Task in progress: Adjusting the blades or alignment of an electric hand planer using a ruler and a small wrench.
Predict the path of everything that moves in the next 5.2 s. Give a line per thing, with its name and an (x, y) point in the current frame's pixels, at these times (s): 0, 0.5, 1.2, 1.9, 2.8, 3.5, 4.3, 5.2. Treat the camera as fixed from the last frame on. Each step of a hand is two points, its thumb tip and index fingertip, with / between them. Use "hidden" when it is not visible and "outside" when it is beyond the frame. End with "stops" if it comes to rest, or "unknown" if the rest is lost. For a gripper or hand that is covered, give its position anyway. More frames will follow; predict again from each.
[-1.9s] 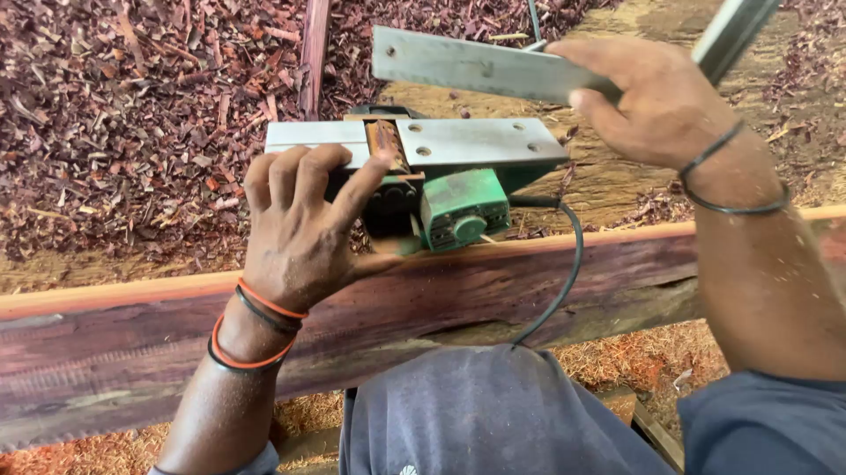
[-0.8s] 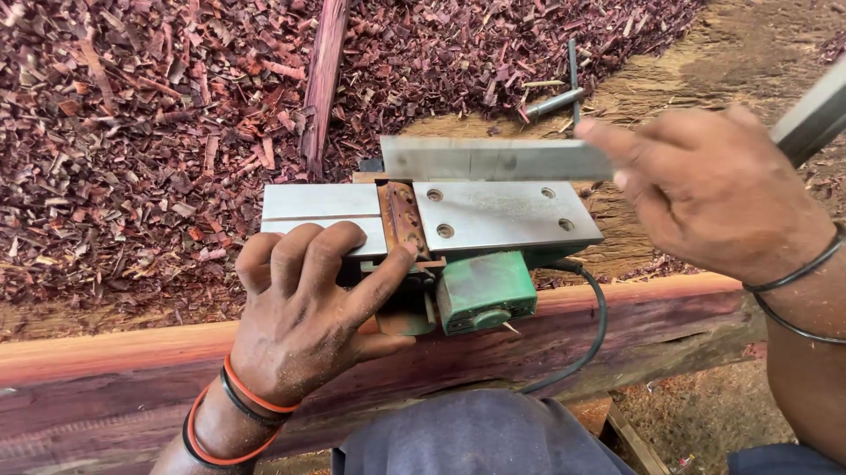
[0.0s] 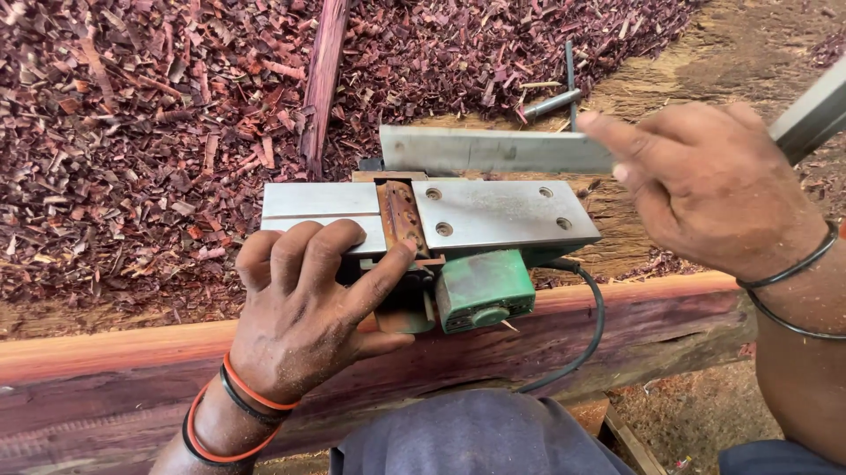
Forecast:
metal try square ruler: (562, 153) (559, 169) (660, 82) (653, 62) stops
T-handle socket wrench: (566, 96) (566, 96) (566, 96) (587, 95) (438, 155) (441, 157) (438, 160) (434, 163)
right hand: (626, 171)/(587, 124) (617, 183)/(577, 140) (633, 128)/(654, 97) (599, 99)/(586, 88) (448, 141)/(459, 142) (438, 140)/(458, 162) (439, 149)/(457, 162) (431, 149)/(454, 166)

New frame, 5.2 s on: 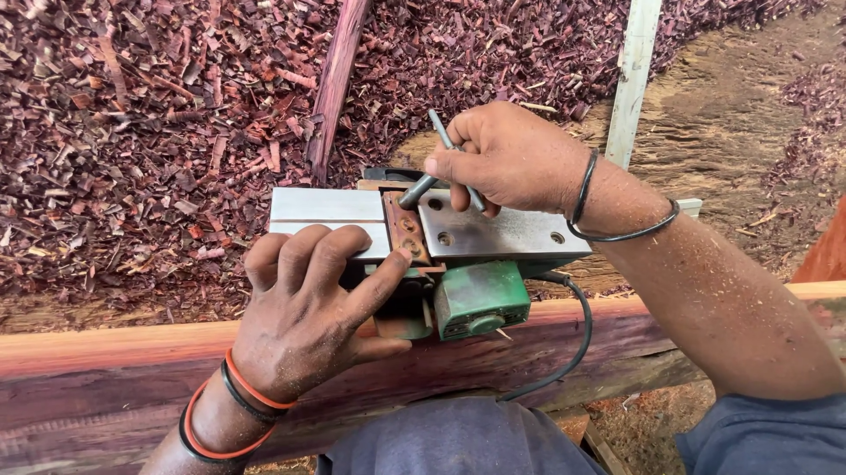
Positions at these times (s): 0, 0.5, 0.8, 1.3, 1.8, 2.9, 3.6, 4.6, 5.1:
T-handle socket wrench: (431, 177) (431, 177) (430, 178) (429, 178) (427, 177) (418, 186) stops
right hand: (427, 164)/(447, 180) (429, 164)/(446, 178) (429, 164)/(454, 178) (432, 163)/(468, 169) (427, 159)/(454, 175) (426, 152)/(443, 154) stops

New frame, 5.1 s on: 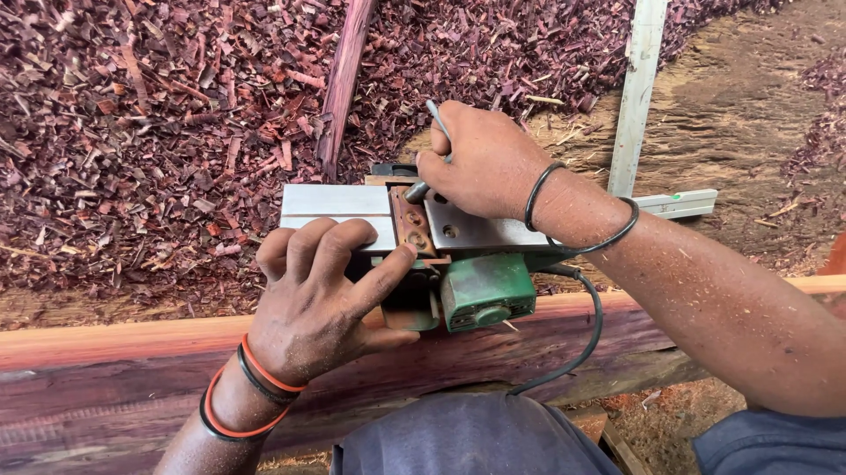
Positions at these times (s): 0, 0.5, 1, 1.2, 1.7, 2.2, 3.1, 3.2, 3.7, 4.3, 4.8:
metal try square ruler: (636, 96) (636, 96) (636, 96) (632, 86) (595, 163) (544, 175) (541, 180) (545, 169) (546, 163) (445, 174) (448, 171)
T-handle socket wrench: (424, 183) (424, 184) (512, 113) (511, 104) (511, 104) (511, 104) (511, 104) (511, 104) (511, 104) (511, 104) hidden
left hand: (410, 336)/(410, 255) (410, 336)/(409, 256) (401, 339)/(413, 255) (403, 330)/(416, 253) (410, 332)/(390, 253) (405, 332)/(392, 259) (406, 329)/(389, 260) (404, 333)/(390, 263) (405, 330)/(392, 259) (416, 317)/(394, 248) (416, 313)/(396, 239)
right hand: (427, 157)/(453, 155) (421, 159)/(453, 155) (521, 108)/(546, 97) (599, 127)/(653, 113) (594, 204)/(614, 127) (593, 203)/(577, 147) (590, 209)/(567, 149) (593, 200)/(576, 141) (577, 196)/(578, 137) (476, 173)/(461, 135) (476, 167)/(474, 134)

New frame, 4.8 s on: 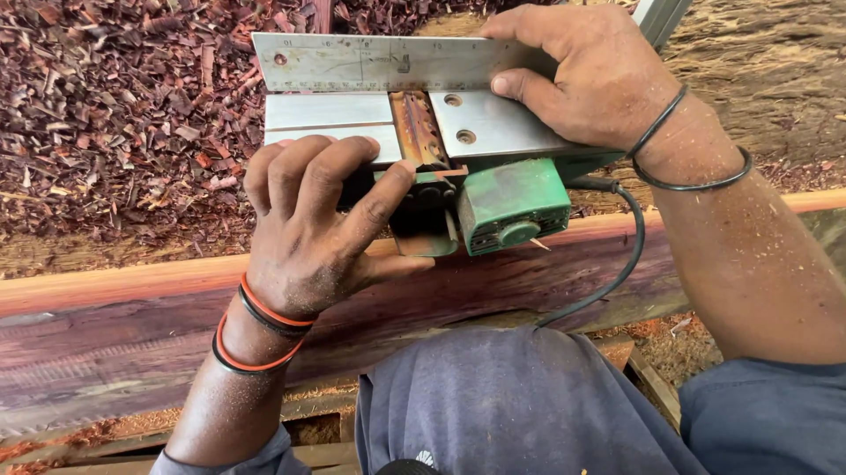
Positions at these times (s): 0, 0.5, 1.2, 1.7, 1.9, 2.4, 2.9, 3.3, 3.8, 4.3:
right hand: (498, 84)/(494, 40) (508, 85)/(504, 45) (514, 82)/(513, 46) (509, 81)/(508, 34) (507, 82)/(511, 43) (507, 78)/(510, 31) (513, 81)/(513, 40) (512, 81)/(511, 42) (503, 83)/(504, 37) (509, 82)/(510, 44)

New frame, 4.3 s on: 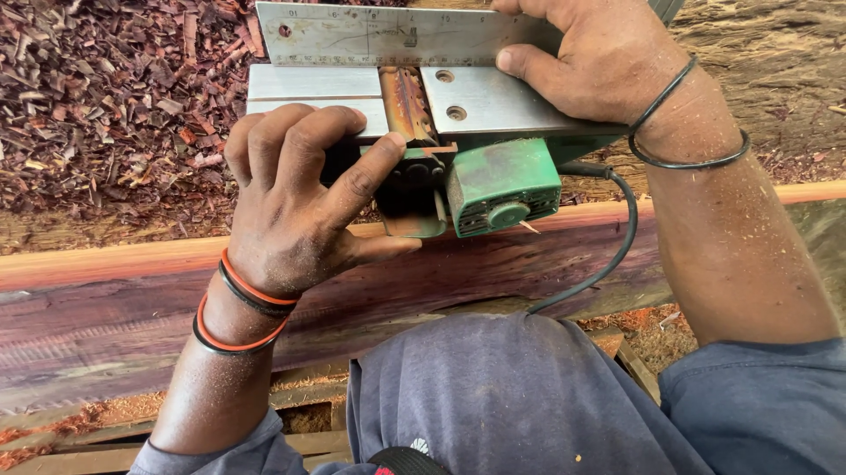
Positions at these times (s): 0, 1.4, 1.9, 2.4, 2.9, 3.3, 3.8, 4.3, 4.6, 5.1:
left hand: (423, 232)/(395, 145) (426, 235)/(391, 144) (424, 235)/(392, 145) (425, 234)/(395, 144) (421, 231)/(394, 145) (422, 238)/(391, 146) (422, 235)/(386, 148) (407, 215)/(390, 145) (418, 218)/(389, 146) (425, 232)/(389, 144)
right hand: (510, 60)/(512, 19) (510, 60)/(509, 18) (510, 60)/(508, 17) (512, 61)/(511, 15) (509, 59)/(505, 13) (504, 62)/(490, 12) (503, 57)/(502, 21) (500, 60)/(492, 14) stops

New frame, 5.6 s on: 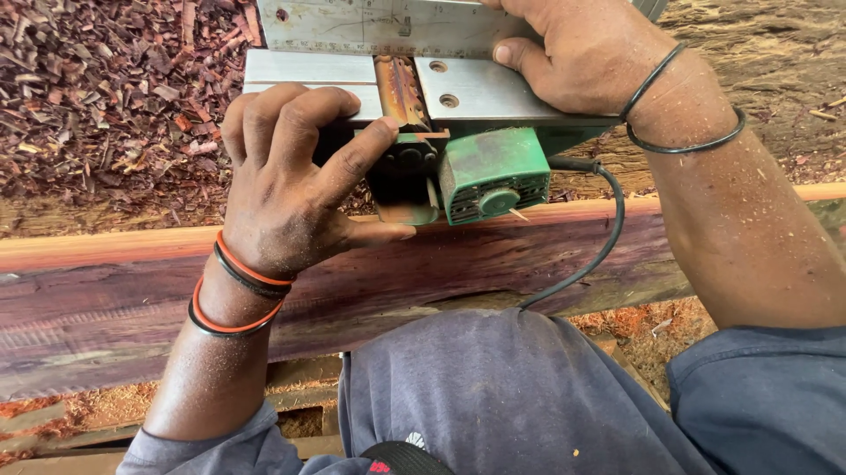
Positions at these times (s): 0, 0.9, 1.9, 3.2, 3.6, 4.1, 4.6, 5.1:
metal try square ruler: (456, 29) (455, 28) (467, 59) (469, 66) stops
right hand: (497, 54)/(484, 6) (497, 51)/(489, 3) (515, 78)/(515, 33) (515, 87)/(511, 34) (516, 84)/(512, 35) (511, 86)/(507, 34) stops

